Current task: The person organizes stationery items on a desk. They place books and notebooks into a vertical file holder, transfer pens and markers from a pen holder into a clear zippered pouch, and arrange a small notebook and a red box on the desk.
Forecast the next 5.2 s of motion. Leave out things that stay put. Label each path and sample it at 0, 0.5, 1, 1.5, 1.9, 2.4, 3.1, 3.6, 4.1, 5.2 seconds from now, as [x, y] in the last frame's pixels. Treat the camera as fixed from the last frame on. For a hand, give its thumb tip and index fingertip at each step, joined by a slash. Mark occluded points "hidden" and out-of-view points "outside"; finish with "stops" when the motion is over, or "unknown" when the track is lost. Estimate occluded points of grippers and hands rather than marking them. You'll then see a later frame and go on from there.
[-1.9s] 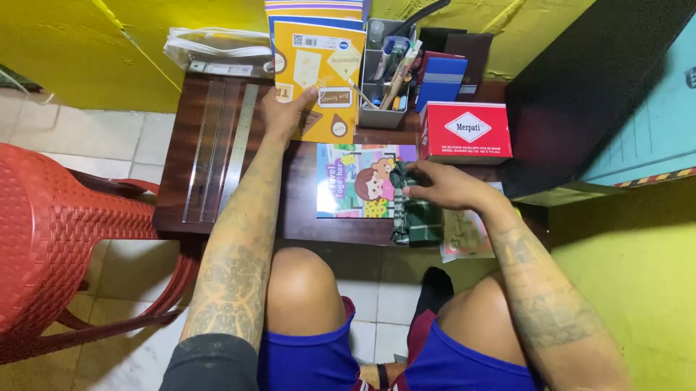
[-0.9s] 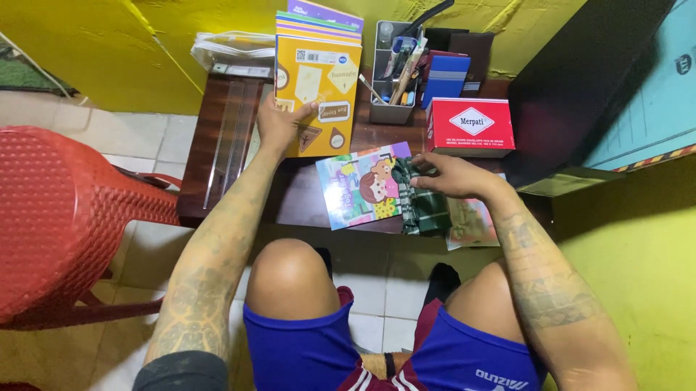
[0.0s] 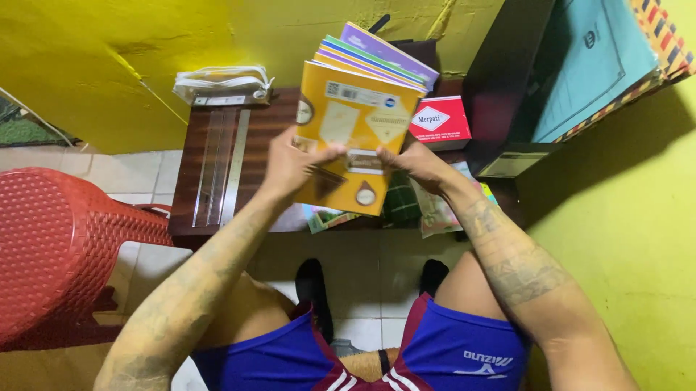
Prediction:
stack of notebooks with orange cover: [355, 133] [394, 176] [389, 171] [333, 179] [331, 181] [301, 167] [302, 160] [359, 149] [563, 126] [673, 84]
green plaid cloth: [401, 200] [401, 200] [401, 200] [401, 200] [389, 185] [381, 185] [373, 193] [385, 186] [401, 176] [401, 176]
left hand: [345, 155]/[323, 137] [400, 161]/[359, 176] [405, 145]/[367, 151] [332, 153]/[315, 161] [335, 161]/[311, 170] [311, 147]/[293, 154] [310, 161]/[285, 146] [354, 151]/[339, 138] [498, 159]/[470, 125] [541, 122]/[555, 92]
right hand: [364, 149]/[367, 130] [397, 162]/[404, 166] [394, 154]/[401, 159] [418, 189]/[419, 173] [391, 199]/[402, 177] [379, 197]/[401, 170] [345, 169]/[373, 153] [375, 168]/[382, 154] [557, 152]/[590, 133] [640, 99]/[608, 106]

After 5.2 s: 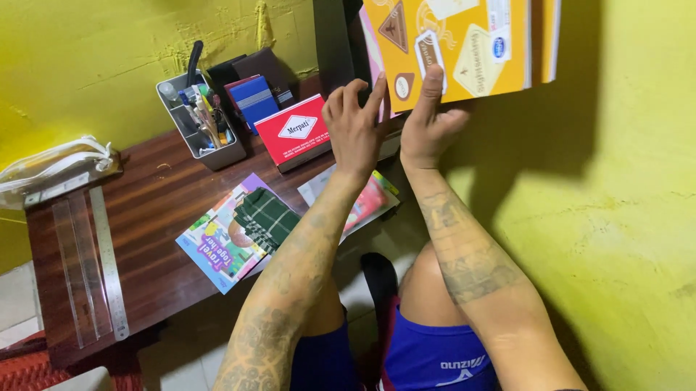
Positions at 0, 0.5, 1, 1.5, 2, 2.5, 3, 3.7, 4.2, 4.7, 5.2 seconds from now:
stack of notebooks with orange cover: [457, 49] [432, 49] [416, 50] [391, 52] [382, 66] [379, 65] [371, 93] stops
left hand: [385, 105]/[380, 76] [387, 126]/[353, 91] [379, 117]/[374, 100] [373, 119]/[369, 98] [361, 127]/[362, 110] [358, 134]/[361, 114] [321, 155]/[310, 137] [262, 162]/[228, 144] [236, 174]/[214, 152] [153, 188]/[128, 181] [104, 193]/[91, 184]
right hand: [435, 72]/[423, 80] [415, 74]/[442, 64] [398, 70]/[426, 57] [374, 91]/[397, 81] [396, 87]/[414, 68] [385, 94]/[380, 87] [335, 107]/[330, 98] [308, 163]/[323, 132] [303, 164]/[315, 135] [233, 203]/[227, 184] [192, 216]/[188, 203]

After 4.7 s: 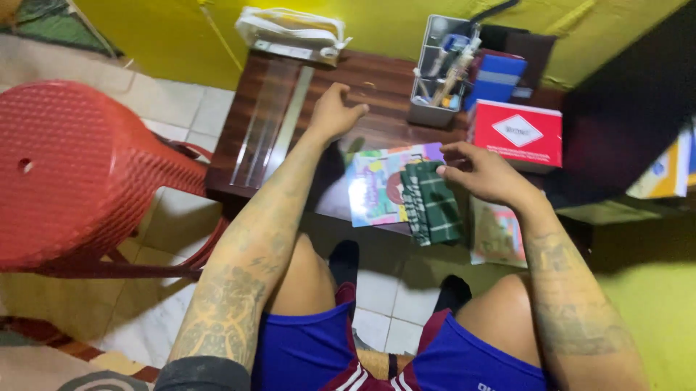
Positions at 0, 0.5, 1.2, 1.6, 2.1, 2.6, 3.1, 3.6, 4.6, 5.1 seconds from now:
green plaid cloth: [432, 203] [432, 203] [432, 203] [432, 203] [432, 203] [432, 203] [432, 203] [440, 222] [341, 177] [341, 177]
clear zippered pouch: [291, 35] [291, 35] [317, 75] [342, 103] [418, 164] [490, 199] [503, 167] [499, 164] [483, 189] [490, 195]
gray pen holder: [444, 73] [444, 73] [444, 73] [444, 73] [444, 73] [444, 73] [444, 73] [444, 73] [444, 73] [441, 87]
left hand: [364, 110]/[348, 91] [327, 89]/[323, 76] [349, 117]/[343, 105] [367, 138]/[358, 124] [450, 223]/[453, 191] [477, 206]/[476, 184] [427, 188]/[403, 176] [441, 219]/[444, 199] [414, 144]/[418, 115] [419, 134]/[418, 119]
right hand: [439, 172]/[439, 150] [396, 158]/[395, 144] [381, 148]/[378, 130] [378, 162]/[381, 117] [461, 184]/[467, 161] [515, 221]/[524, 211] [563, 183]/[564, 185] [544, 183]/[548, 183] [515, 219]/[518, 206] [526, 225]/[531, 214]

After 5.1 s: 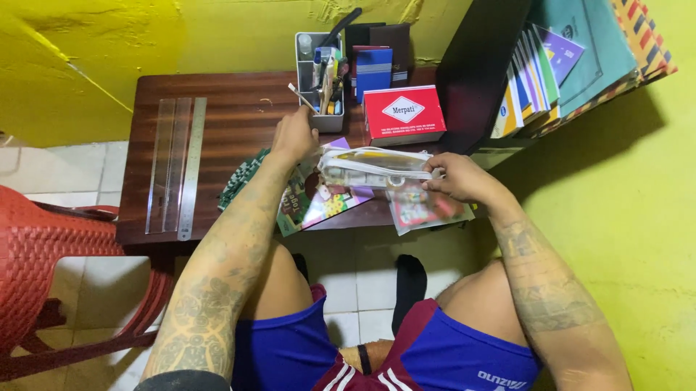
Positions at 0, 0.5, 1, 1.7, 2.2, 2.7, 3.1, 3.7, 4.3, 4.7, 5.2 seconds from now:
cartoon Travel Together notebook: [322, 195] [322, 195] [329, 202] [330, 213] [405, 200] [575, 127] [620, 129] [612, 98] [583, 101] [588, 105] [550, 97]
gray pen holder: [320, 83] [316, 107] stops
left hand: [315, 131]/[311, 117] [312, 175]/[310, 142] [305, 229]/[316, 209] [290, 196]/[302, 197] [396, 173]/[385, 180] [424, 138]/[444, 128] [444, 161]/[462, 143] [489, 174]/[498, 132] [480, 186]/[500, 141] [476, 189]/[504, 138] [470, 186]/[501, 140]
right hand: [424, 188]/[427, 177] [421, 194]/[427, 183] [417, 179]/[426, 171] [407, 176]/[410, 152] [433, 163]/[410, 178] [600, 160]/[622, 142] [601, 160]/[636, 147] [584, 125]/[556, 135] [556, 125]/[559, 121] [564, 127]/[572, 117] [538, 118]/[558, 112]

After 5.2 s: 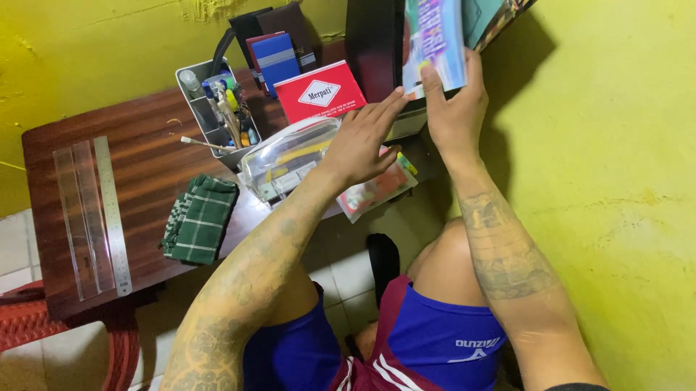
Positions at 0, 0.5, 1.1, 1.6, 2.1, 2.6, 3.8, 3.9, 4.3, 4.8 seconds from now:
cartoon Travel Together notebook: [434, 41] [414, 38] [409, 44] [409, 55] [411, 66] stops
clear zippered pouch: [290, 160] [290, 160] [290, 160] [290, 160] [290, 160] [292, 172] [271, 178] [272, 178] [274, 180] [266, 183]
bunch of wooden pencils: [228, 117] [228, 117] [228, 117] [228, 117] [228, 117] [228, 117] [223, 110] [226, 112] [235, 106] [182, 101]
left hand: [395, 151]/[408, 97] [384, 158]/[393, 104] [366, 155]/[373, 104] [360, 159]/[366, 111] [359, 160]/[362, 117] [295, 188]/[289, 146] [254, 142]/[219, 125] [253, 137]/[211, 119] [260, 127]/[238, 120] [190, 95]/[204, 97]
right hand: [427, 66]/[446, 55] [420, 68]/[428, 44] [425, 50]/[418, 27] [413, 79]/[406, 44] [418, 85]/[415, 53] [320, 166]/[311, 146] [299, 184]/[302, 165] [301, 185]/[302, 166] [307, 188]/[302, 165] [309, 193]/[299, 165]

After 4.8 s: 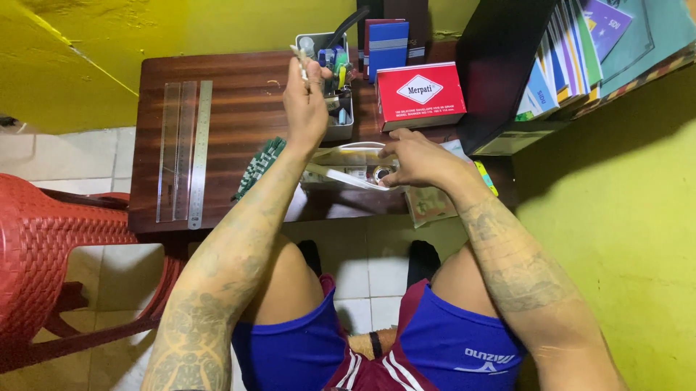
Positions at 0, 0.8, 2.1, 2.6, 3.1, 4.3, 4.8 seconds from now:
bunch of wooden pencils: [303, 67] [358, 101] hidden hidden hidden hidden hidden
small white eraser: hidden hidden hidden [335, 101] [335, 85] [364, 169] [364, 169]
left hand: [313, 63]/[322, 68] [373, 99]/[377, 113] [352, 115]/[339, 106] [315, 110]/[330, 98] [337, 90]/[331, 85] [354, 102]/[331, 76] [345, 79]/[326, 65]

